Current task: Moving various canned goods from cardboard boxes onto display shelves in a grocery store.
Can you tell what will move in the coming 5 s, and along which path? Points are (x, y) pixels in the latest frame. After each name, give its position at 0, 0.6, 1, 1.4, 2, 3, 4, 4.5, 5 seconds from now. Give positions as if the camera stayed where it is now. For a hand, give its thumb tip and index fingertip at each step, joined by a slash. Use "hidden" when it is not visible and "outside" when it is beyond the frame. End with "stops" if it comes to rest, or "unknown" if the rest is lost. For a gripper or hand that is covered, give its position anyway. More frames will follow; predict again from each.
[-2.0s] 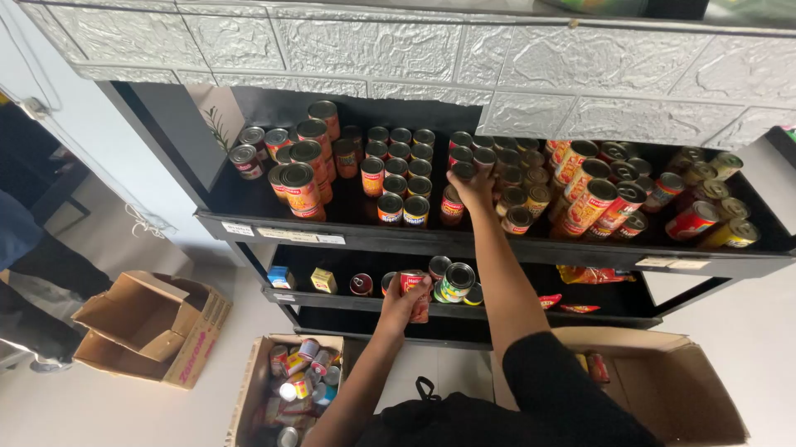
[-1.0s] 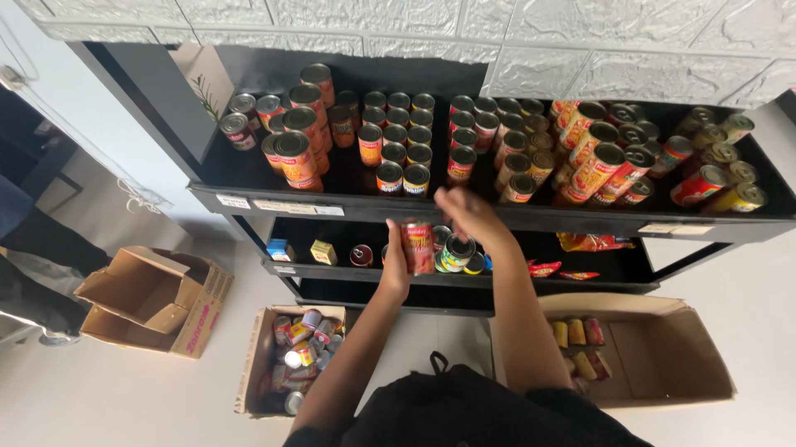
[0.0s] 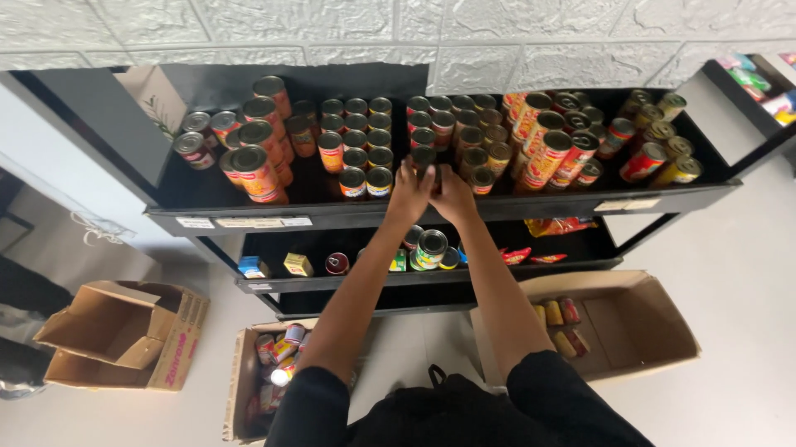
red-label food can: (423, 164) (427, 167) (419, 192) hidden hidden hidden hidden hidden hidden
red spicy beef loaf can: (577, 341) (577, 341) (577, 341) (577, 341) (577, 341) (585, 334) (609, 377) (608, 372) (603, 369)
orange-yellow can with red logo: hidden (552, 350) (552, 350) (552, 350) (552, 350) (552, 350) (552, 350) (532, 351) (512, 351)
orange-yellow can with red logo: (563, 345) (563, 345) (563, 345) (563, 345) (563, 345) (563, 345) (563, 345) (563, 345) (555, 323)
left hand: (433, 170)/(407, 154) (438, 180)/(409, 158) (463, 340)/(468, 318) (503, 388)/(509, 381) (558, 348)/(562, 337) (598, 343)/(598, 319) (622, 355)/(609, 354) (584, 352)/(570, 330) (538, 332)/(521, 338)
right hand: (424, 189)/(438, 171) (432, 190)/(447, 163) (501, 357)/(500, 331) (589, 400)/(592, 385) (657, 383)/(657, 379) (666, 373)/(666, 363) (638, 359)/(642, 355) (635, 358)/(639, 361) (629, 357)/(635, 358)

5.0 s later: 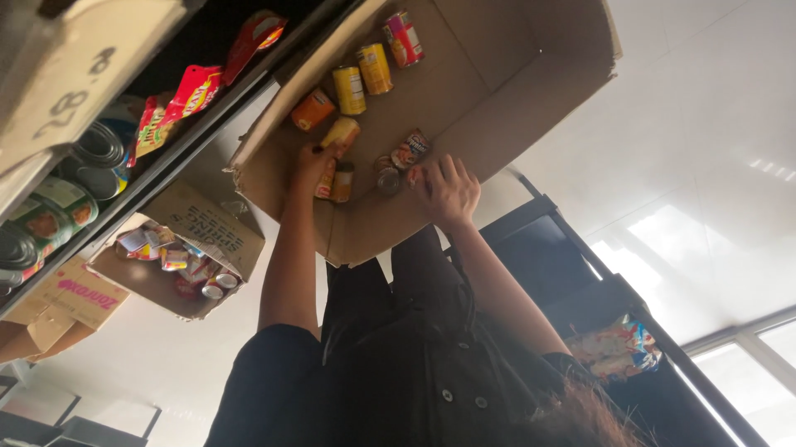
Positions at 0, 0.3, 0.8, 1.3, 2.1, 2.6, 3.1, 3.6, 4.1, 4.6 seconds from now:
red spicy beef loaf can: (417, 176) (417, 177) (421, 180) (415, 176) (416, 164) (397, 164) (402, 207) (365, 206) (374, 204) (301, 282)
orange-yellow can with red logo: (326, 178) hidden hidden hidden (332, 221) (332, 275) (325, 290) (298, 299) (280, 306) (193, 339)
yellow meat loaf can: (350, 91) (350, 91) (354, 98) (330, 139) (345, 170) (333, 231) (328, 246) (304, 252) (288, 257) (209, 275)
yellow and blue Argentina can: (342, 184) (342, 184) (342, 184) (342, 184) (342, 184) (342, 184) (342, 184) (336, 174) (339, 171) (227, 233)
orange-yellow can with red logo: (341, 134) (352, 142) (383, 144) (383, 144) (383, 144) (380, 112) (408, 108) stops
left hand: (340, 142)/(334, 149) (361, 159)/(336, 152) (367, 123)/(350, 81) (339, 164)/(330, 164) (324, 187)/(328, 156) (294, 241)/(317, 204) (288, 260)/(312, 225) (256, 271)/(279, 237) (232, 283)/(254, 249) (124, 324)/(152, 282)
right hand: (422, 176)/(431, 173) (422, 176)/(429, 173) (426, 178)/(434, 174) (420, 174)/(426, 170) (421, 164)/(430, 155) (385, 113)/(384, 82) (365, 172)/(367, 156) (320, 177)/(316, 161) (333, 178)/(322, 165) (241, 263)/(255, 267)

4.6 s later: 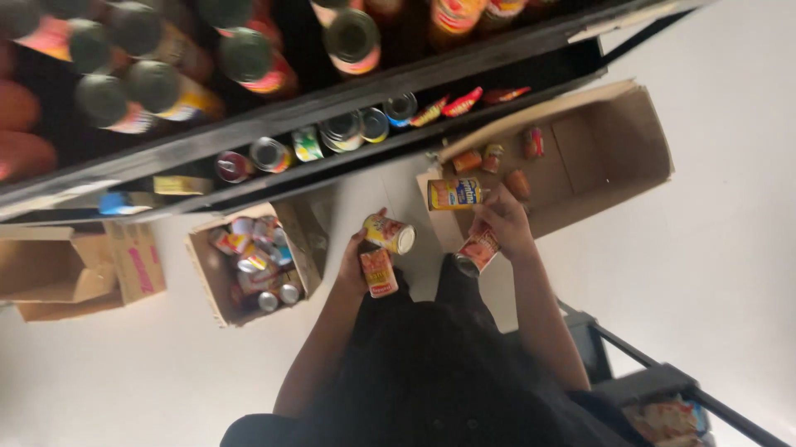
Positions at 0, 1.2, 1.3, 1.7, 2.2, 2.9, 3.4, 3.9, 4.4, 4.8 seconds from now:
red spicy beef loaf can: (478, 250) (369, 255) (359, 260) (285, 251) (240, 227) (189, 91) (234, 252) (260, 276) (280, 278) (346, 283)
orange-yellow can with red logo: (378, 272) (254, 316) (235, 332) (217, 298) (186, 271) (154, 267) (137, 265) (174, 214) (168, 247) (259, 269)
yellow meat loaf can: (388, 233) (257, 262) (244, 280) (250, 258) (209, 220) (148, 210) (133, 214) (179, 214) (219, 209) (296, 206)
yellow and blue Argentina can: (455, 192) (305, 214) (294, 221) (221, 215) (168, 171) (105, 1) (82, 25) stops
left hand: (363, 230)/(384, 211) (228, 271)/(249, 221) (219, 293)/(230, 225) (212, 247)/(249, 205) (172, 208)/(188, 170) (112, 202)/(134, 186) (111, 203)/(122, 170) (103, 203)/(139, 182) (114, 246)/(127, 237) (265, 290)/(271, 249)
right hand: (477, 208)/(488, 212) (338, 198)/(344, 183) (325, 203)/(333, 186) (241, 203)/(249, 187) (164, 180)/(174, 137) (115, 24)/outside (131, 238)/(147, 198) (171, 220)/(178, 201) (222, 232)/(216, 195) (295, 232)/(294, 177)

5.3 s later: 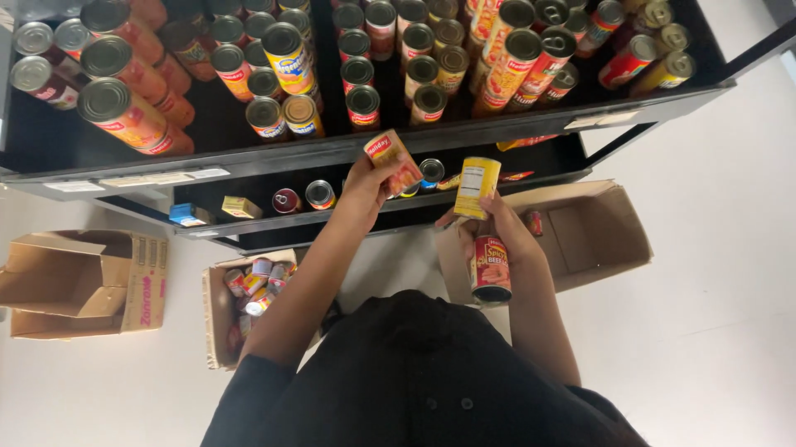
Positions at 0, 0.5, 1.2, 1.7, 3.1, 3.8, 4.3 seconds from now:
red spicy beef loaf can: (490, 268) (512, 269) (518, 286) (522, 288) (480, 245) (490, 233) (484, 211)
orange-yellow can with red logo: (392, 161) (410, 122) (446, 113) (427, 64) (421, 58) stops
yellow meat loaf can: (476, 187) (484, 188) (487, 202) (494, 202) (462, 134) (448, 70) (454, 97)
left hand: (399, 155)/(394, 147) (430, 111)/(400, 89) (464, 97)/(432, 83) (453, 64)/(423, 28) (489, 151)/(480, 113) (477, 102)/(477, 77) (463, 164)/(462, 151)
right hand: (485, 194)/(462, 190) (503, 196)/(473, 197) (513, 209)/(481, 216) (515, 214)/(482, 239) (481, 177)/(482, 174) (515, 170)/(511, 176) (501, 149)/(503, 145)

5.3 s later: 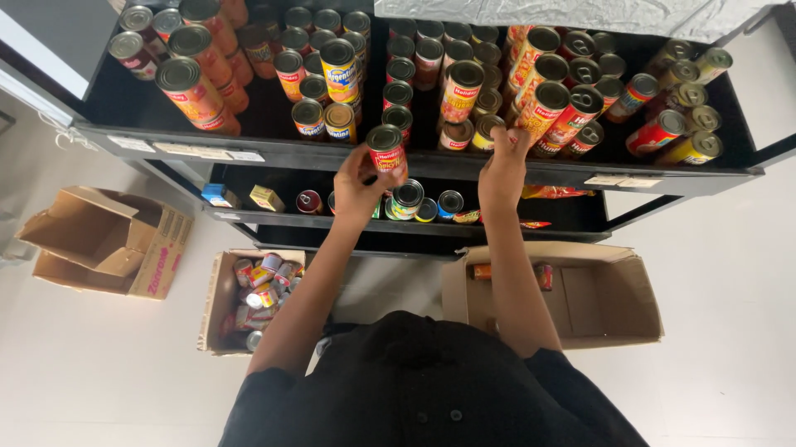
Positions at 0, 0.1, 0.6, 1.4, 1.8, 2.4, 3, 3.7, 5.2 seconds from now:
red spicy beef loaf can: (387, 153) (385, 131) (396, 77) (394, 80) (397, 75) hidden hidden hidden hidden
orange-yellow can with red logo: (460, 92) (460, 92) (460, 92) (466, 92) (453, 98) (485, 139) (430, 115) (452, 101) hidden
white and red can: (428, 62) (428, 62) (428, 62) (428, 62) (428, 62) (428, 62) (428, 62) (428, 62) (425, 100)
left hand: (400, 172)/(378, 145) (400, 152)/(377, 127) (407, 98)/(382, 62) (393, 175)/(382, 139) (389, 106)/(384, 63) (443, 73)/(437, 38) (401, 95)/(405, 87) (393, 145)/(395, 115) (431, 114)/(404, 61)
right hand: (499, 153)/(492, 133) (491, 156)/(493, 130) (462, 132)/(478, 102) (451, 110)/(475, 82) (430, 116)/(463, 99) (469, 152)/(513, 145) (419, 135)/(438, 110) (435, 124)/(431, 110) outside

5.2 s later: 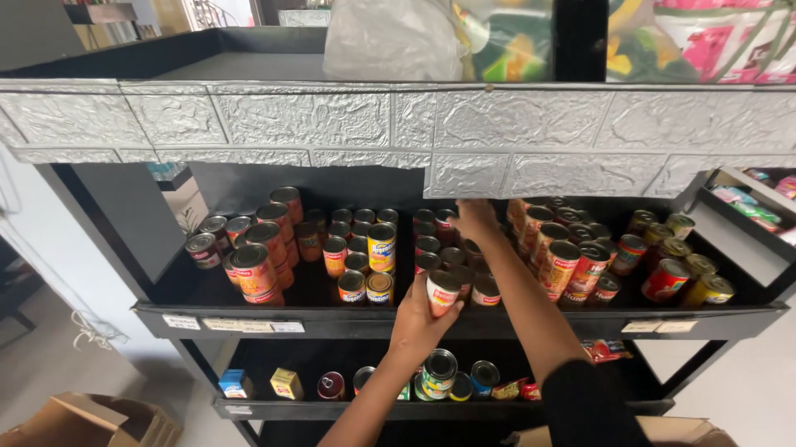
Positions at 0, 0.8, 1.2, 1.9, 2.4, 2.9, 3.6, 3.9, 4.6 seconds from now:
white and red can: (442, 293) (423, 319) (426, 343) (426, 347) (426, 346) (425, 345) (422, 339) (418, 342) (416, 337)
white and red can: hidden (472, 272) (451, 312) (447, 306) stops
white and red can: hidden hidden hidden (435, 273) (435, 273) (435, 273) (434, 266) (434, 258) (435, 255)
left hand: (460, 303)/(434, 269) (437, 332)/(423, 301) (428, 353)/(426, 313) (427, 357)/(425, 326) (425, 355)/(425, 321) (426, 355)/(423, 322) (424, 352)/(422, 319) (419, 356)/(420, 325) (425, 359)/(422, 325)
right hand: (449, 214)/(462, 204) (487, 264)/(496, 247) (454, 312)/(458, 289) (453, 306)/(443, 283) (453, 316)/(442, 287) (442, 326)/(438, 302) (428, 273)/(437, 256) (432, 274)/(437, 259) (436, 283)/(436, 269)

